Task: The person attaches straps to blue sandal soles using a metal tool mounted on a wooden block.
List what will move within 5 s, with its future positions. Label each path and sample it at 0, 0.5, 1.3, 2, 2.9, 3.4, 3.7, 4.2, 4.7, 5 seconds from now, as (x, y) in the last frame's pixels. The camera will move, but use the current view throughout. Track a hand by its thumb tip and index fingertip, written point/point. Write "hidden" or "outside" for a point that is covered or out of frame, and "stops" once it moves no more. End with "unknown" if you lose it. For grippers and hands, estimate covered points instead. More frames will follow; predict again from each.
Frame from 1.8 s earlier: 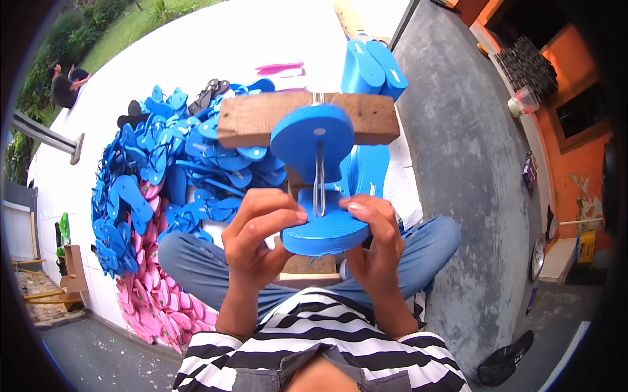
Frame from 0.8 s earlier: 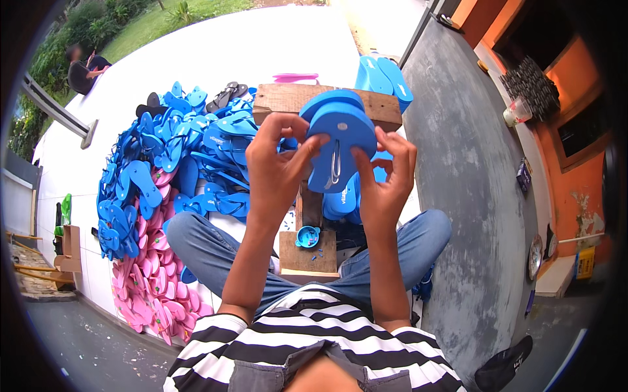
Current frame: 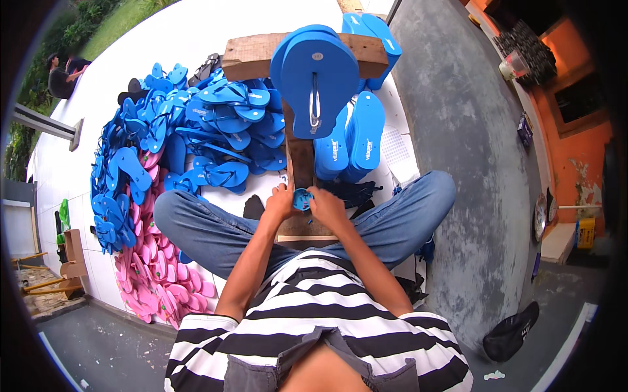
left hand: (299, 213)/(291, 183) (296, 205)/(296, 190) (308, 205)/(299, 182) (308, 201)/(300, 185) (305, 183)/(302, 177) (296, 176)/(294, 172) (291, 178)/(291, 172) (298, 175)/(296, 169) (299, 178)/(299, 173) (313, 183)/(312, 178)
right hand: (313, 200)/(311, 190) (310, 215)/(303, 194) (348, 143)/(330, 96) (331, 124)/(322, 98) (313, 153)/(323, 118) (294, 175)/(309, 149) (297, 187)/(303, 173) (342, 199)/(347, 194) (344, 187)/(343, 184) (349, 189)/(349, 184)

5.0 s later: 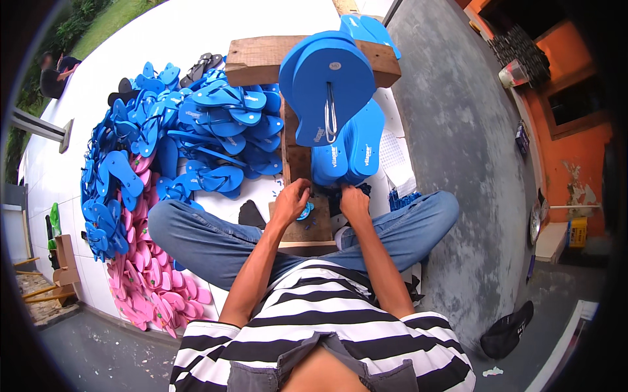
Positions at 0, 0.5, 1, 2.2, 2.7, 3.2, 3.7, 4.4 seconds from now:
blue sandal strap: hidden (347, 201) (339, 227) (338, 200) (312, 194) (288, 164) (300, 172) (319, 228)
blue sandal strap: hidden (347, 228) (326, 245) (324, 237) (298, 246) stops
left hand: (309, 190)/(308, 184) (350, 209)/(346, 201) (304, 230)/(300, 246) (319, 216)/(323, 208) (316, 197)/(313, 196) (296, 168)/(290, 165) (298, 156)/(302, 145) (302, 232)/(307, 219)
right hand: (345, 194)/(344, 188) (354, 186)/(352, 191) (356, 214)/(358, 229) (345, 156)/(331, 165) (322, 201)/(325, 185) (312, 199)/(310, 180) (319, 198)/(297, 189) (342, 239)/(345, 230)

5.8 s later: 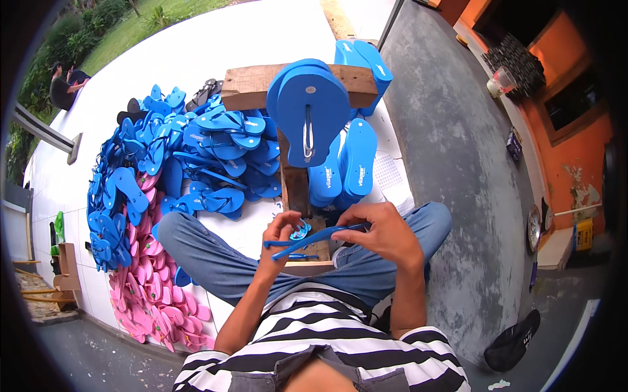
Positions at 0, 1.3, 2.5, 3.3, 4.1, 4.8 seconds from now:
blue sandal sole: (310, 116) (310, 116) (312, 129) (311, 147) (319, 243) (318, 206)
blue sandal strap: (309, 239) (309, 165) (309, 149) (333, 207) (318, 287) (311, 252)
left hand: (291, 224)/(298, 214) (277, 179)/(281, 169) (307, 106)/(302, 94) (299, 149)/(299, 133) (312, 227)/(308, 214) (291, 216)/(271, 195)
right hand: (337, 236)/(342, 223) (322, 166)/(328, 156) (328, 130)/(340, 99) (312, 153)/(319, 136) (327, 231)/(335, 215) (348, 204)/(297, 204)

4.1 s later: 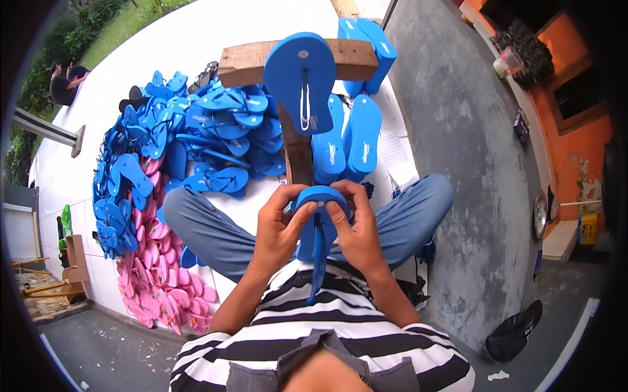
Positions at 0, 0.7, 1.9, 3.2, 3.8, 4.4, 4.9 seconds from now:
blue sandal sole: (319, 218) (317, 179) (322, 99) (318, 81) (318, 81) (316, 78) (320, 86)
blue sandal strap: (318, 263) (311, 227) (334, 181) (313, 151) (313, 138) (320, 140) (329, 143)
left hand: (311, 201)/(308, 187) (290, 190)/(268, 168) (301, 106)/(288, 95) (290, 165)/(304, 170) (294, 130)/(299, 128) (299, 66)/(294, 37) (313, 88)/(297, 59)
right hand: (327, 204)/(335, 188) (348, 177)/(297, 178) (315, 118)/(356, 73) (348, 171)/(342, 148) (319, 139)/(323, 132) (311, 138)/(319, 132) (316, 123)/(313, 118)

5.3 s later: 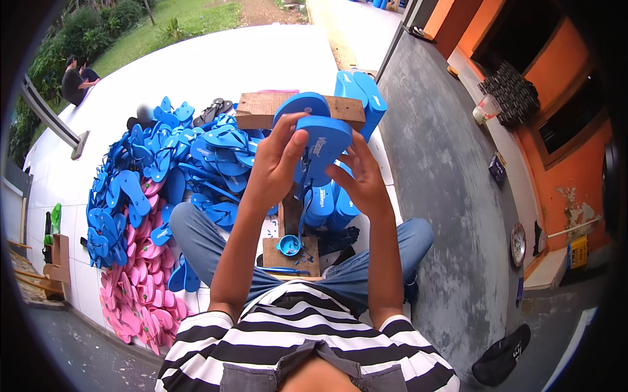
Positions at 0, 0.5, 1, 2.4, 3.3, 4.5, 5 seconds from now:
blue sandal sole: (319, 152) (318, 179) (305, 230) (299, 205) (286, 186) (300, 135) (300, 135)
blue sandal strap: (305, 181) (289, 247) (297, 246) (301, 241) hidden (326, 203) (305, 179)
left hand: (301, 131)/(312, 123) (314, 160)/(318, 162) (302, 207)/(293, 216) (294, 209)/(289, 187) (299, 180)/(268, 159) (320, 211)/(319, 206) (273, 147)/(263, 125)
right hand: (334, 162)/(336, 129) (307, 177)/(312, 158) (299, 239)/(314, 233) (319, 216)/(322, 198) (306, 200)/(318, 186) (345, 190)/(341, 189) (322, 168)/(312, 173)

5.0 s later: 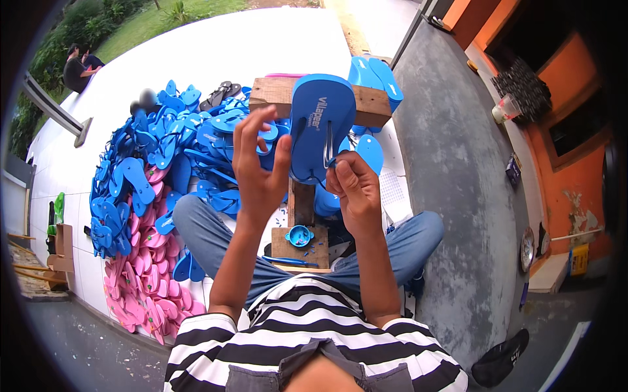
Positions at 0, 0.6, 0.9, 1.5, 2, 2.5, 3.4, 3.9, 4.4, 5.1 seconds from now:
blue sandal sole: (319, 127) (321, 133) (317, 142) (318, 134) (313, 149) (315, 231) (295, 234) (325, 224) (359, 177) (363, 174)
blue sandal strap: (324, 176) (320, 162) (321, 173) (322, 159) (320, 161) (327, 250) (302, 260) (328, 231) (359, 179) (364, 177)
blue sandal strap: (291, 262) (291, 262) (291, 262) (291, 262) (291, 262) (291, 262) (291, 262) (291, 262) (282, 258) (311, 233)
left hand: (289, 140)/(277, 116) (324, 119)/(309, 96) (320, 122)/(299, 102) (326, 112)/(307, 85) (317, 133)/(303, 110) (325, 247)/(305, 221) (299, 232)/(283, 212) (293, 199)/(292, 198) (316, 261)/(321, 252) (306, 224)/(304, 220)
right hand: (342, 166)/(331, 170) (333, 159)/(327, 165) (333, 160)/(327, 169) (336, 139)/(330, 150) (339, 133)/(323, 121) (324, 239)/(330, 212) (311, 237)/(313, 212) (341, 236)/(339, 234) (367, 195)/(376, 192) (335, 210)/(334, 205)

